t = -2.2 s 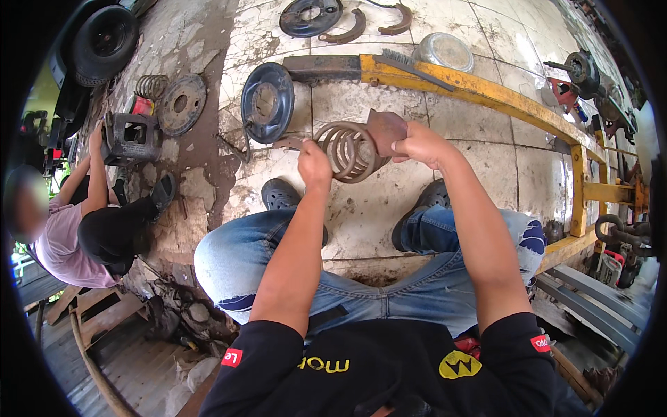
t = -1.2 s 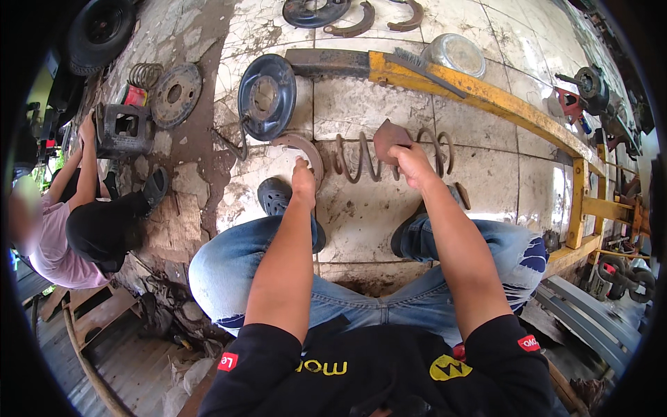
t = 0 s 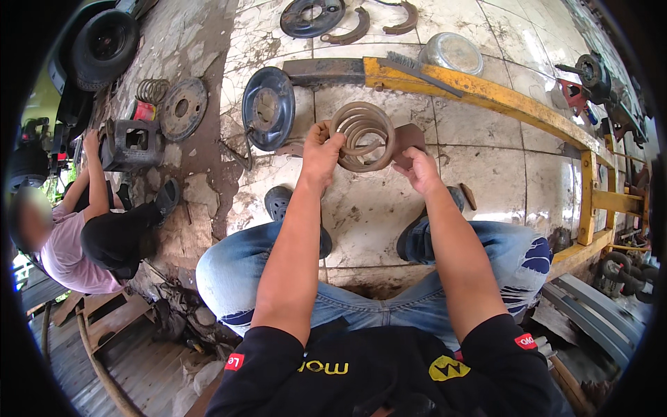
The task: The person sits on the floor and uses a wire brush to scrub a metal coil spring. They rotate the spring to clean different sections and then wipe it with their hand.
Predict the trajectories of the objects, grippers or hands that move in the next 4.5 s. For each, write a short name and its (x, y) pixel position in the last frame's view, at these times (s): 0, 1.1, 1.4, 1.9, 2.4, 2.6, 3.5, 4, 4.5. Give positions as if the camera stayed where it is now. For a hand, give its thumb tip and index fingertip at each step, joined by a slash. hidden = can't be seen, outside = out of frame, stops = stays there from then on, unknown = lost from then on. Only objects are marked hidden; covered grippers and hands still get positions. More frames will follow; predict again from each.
rusty coil spring: (362, 137) (356, 158) (360, 160) (360, 154) (358, 145) (352, 137) (338, 128) (338, 124) (354, 133)
piece of sandpaper: (409, 143) (388, 136) (398, 91) (374, 119) (371, 190) (388, 157) (396, 116) (361, 151) (398, 157)
left hand: (341, 135)/(337, 126) (328, 145)/(335, 132) (328, 145)/(336, 139) (323, 146)/(329, 137) (323, 138)/(326, 131) (318, 135)/(321, 129) (318, 125)/(314, 123) (308, 118)/(301, 120) (325, 126)/(302, 118)
right hand: (404, 151)/(401, 145) (392, 165)/(369, 158) (401, 116)/(383, 103) (394, 144)/(369, 125) (393, 199)/(374, 191) (405, 175)/(383, 165) (413, 140)/(390, 122) (372, 173)/(357, 161) (405, 178)/(390, 166)

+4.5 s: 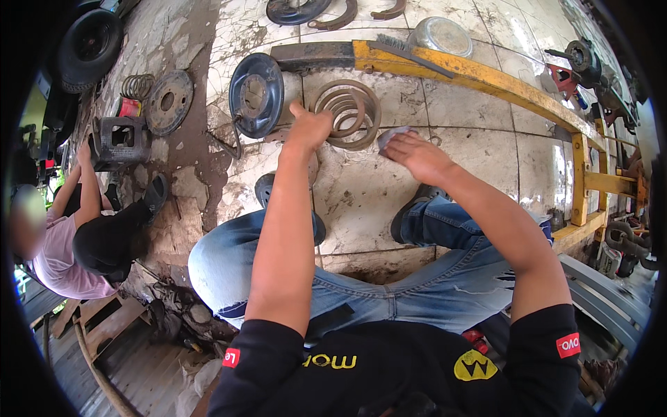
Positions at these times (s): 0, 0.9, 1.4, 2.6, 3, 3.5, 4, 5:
rusty coil spring: (347, 115) (357, 119) (349, 109) (342, 129) (348, 131) (349, 128) (354, 135) (358, 136)
piece of sandpaper: (393, 138) (415, 121) (411, 130) (397, 109) (389, 127) (389, 135) (353, 85) (343, 94)
left hand: (318, 107)/(293, 100) (330, 97)/(317, 105) (321, 94)/(309, 100) (318, 124)/(307, 115) (323, 117)/(314, 114) (326, 121)/(315, 114) (332, 134)/(312, 117) (328, 132)/(308, 118)
right hand: (400, 159)/(384, 148) (423, 147)/(405, 125) (426, 154)/(409, 128) (409, 138)/(391, 109) (396, 154)/(375, 141) (405, 152)/(380, 137) (374, 110)/(353, 97) (346, 97)/(344, 94)

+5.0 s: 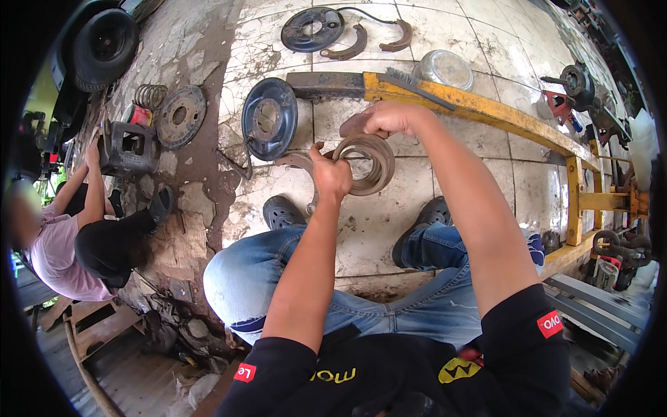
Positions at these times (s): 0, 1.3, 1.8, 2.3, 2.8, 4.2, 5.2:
rusty coil spring: (365, 165) (360, 158) (366, 159) (367, 160) (371, 156) (371, 150) (354, 133)
piece of sandpaper: (354, 125) (379, 127) (366, 123) (352, 120) (354, 115) (390, 121) (429, 141)
left hand: (337, 160)/(319, 146) (336, 154)/(319, 137) (347, 167)/(336, 145) (344, 164)/(345, 148) (347, 161)/(349, 148) (348, 148)/(346, 139) (357, 150)/(342, 155)
right hand: (357, 128)/(355, 125) (384, 141)/(378, 127) (389, 142)/(361, 125) (380, 134)/(345, 123) (369, 128)/(358, 118) (400, 146)/(383, 136) (438, 170)/(426, 136)

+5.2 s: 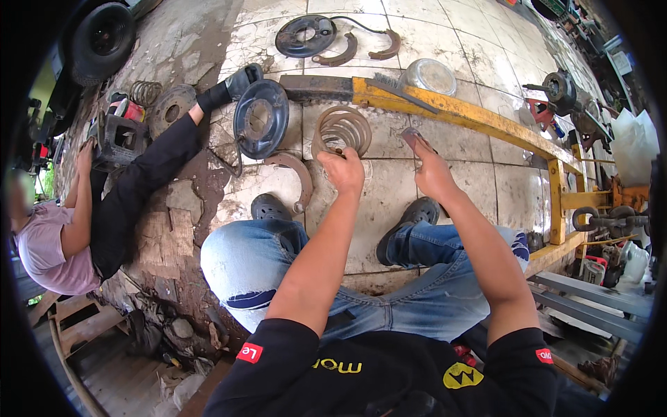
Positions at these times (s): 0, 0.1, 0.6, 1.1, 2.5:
rusty coil spring: (343, 132) (336, 133) (342, 135) (344, 142) (349, 154)
piece of sandpaper: (414, 140) (410, 140) (410, 142) (403, 133) (383, 161)
left hand: (346, 148)/(331, 154) (336, 143)/(321, 149) (312, 131)/(324, 131) (324, 147)/(333, 148) (313, 139)/(328, 142)
right hand: (422, 167)/(411, 135) (422, 168)/(409, 136) (421, 172)/(410, 140) (414, 161)/(402, 129) (380, 171)/(378, 141)

